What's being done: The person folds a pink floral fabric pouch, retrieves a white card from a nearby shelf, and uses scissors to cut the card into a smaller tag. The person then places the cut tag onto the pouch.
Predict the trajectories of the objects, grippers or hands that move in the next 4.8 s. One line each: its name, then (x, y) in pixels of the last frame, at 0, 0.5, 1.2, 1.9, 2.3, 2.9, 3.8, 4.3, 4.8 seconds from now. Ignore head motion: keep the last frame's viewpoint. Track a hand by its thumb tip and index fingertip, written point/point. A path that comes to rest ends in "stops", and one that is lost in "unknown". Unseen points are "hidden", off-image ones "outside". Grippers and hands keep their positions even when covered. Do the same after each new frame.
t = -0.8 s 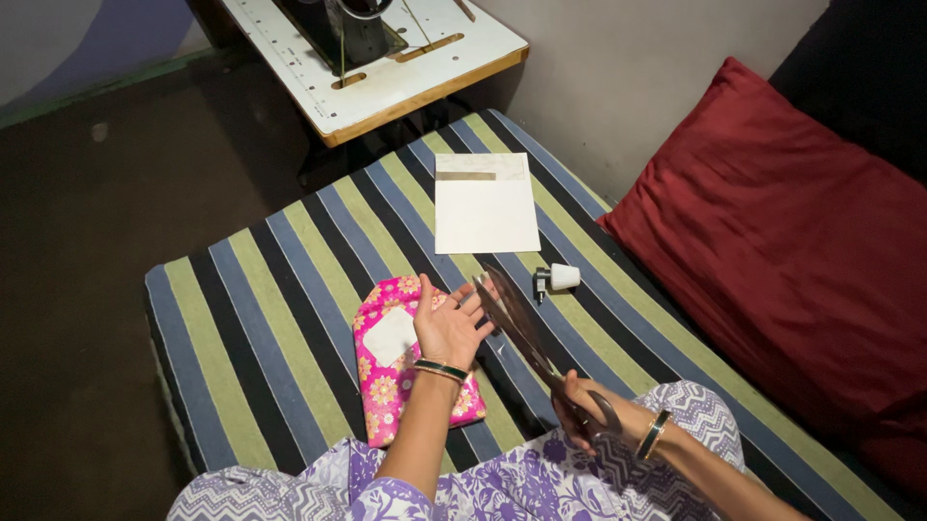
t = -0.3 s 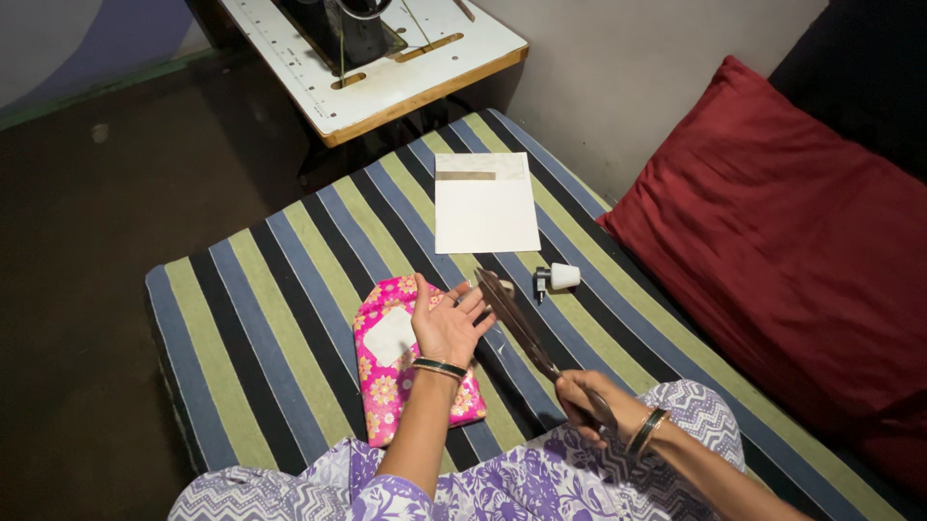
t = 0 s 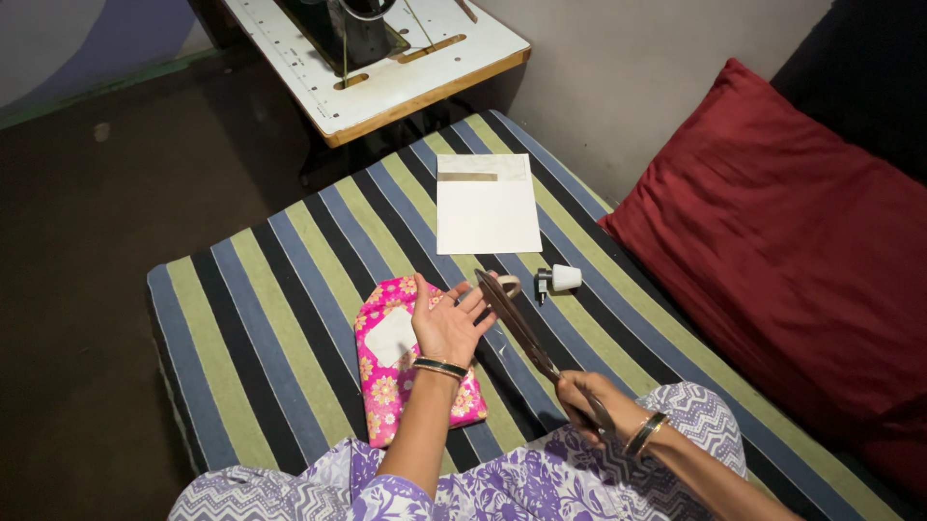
large metal scissors: (546, 363) (560, 361) (533, 329) stops
thin roll of clear tape: (501, 285) hidden hidden hidden hidden hidden hidden (597, 310) (597, 310)
small piece of clear tape: hidden (478, 274) (477, 293) hidden hidden hidden hidden (507, 295) (441, 324)
left hand: (413, 275)/(466, 284) (414, 270)/(450, 283) (460, 298)/(442, 292) (505, 316)/(488, 304) (544, 297)/(527, 280) (557, 274)/(553, 243) (549, 275)/(544, 271) (506, 293)/(509, 294) (434, 327)/(440, 327)
right hand: (560, 380)/(571, 408) (594, 376)/(586, 425) (540, 367)/(550, 354) (548, 321)/(552, 324) (574, 294)/(601, 301) (582, 272)/(591, 272) (576, 274)/(595, 275) (537, 282)/(533, 285) (467, 300)/(448, 322)

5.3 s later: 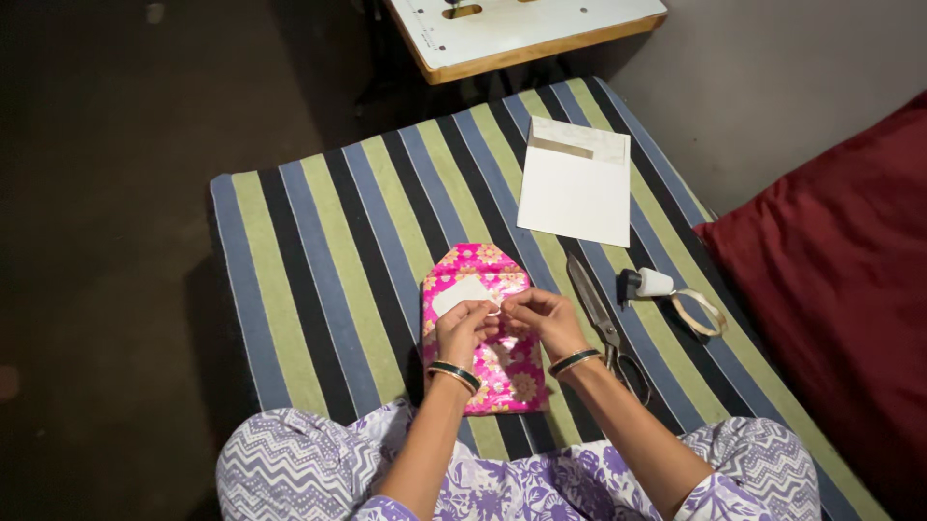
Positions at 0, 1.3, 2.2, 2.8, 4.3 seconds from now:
small piece of clear tape: (498, 305) (487, 284) (480, 283) hidden hidden
left hand: (484, 305)/(492, 307) (475, 323)/(471, 299) (475, 325)/(468, 283) (474, 327)/(472, 281) (468, 321)/(467, 283)
right hand: (510, 307)/(507, 305) (502, 279)/(497, 284) (493, 278)/(483, 283) (494, 274)/(484, 281) (495, 280)/(509, 283)

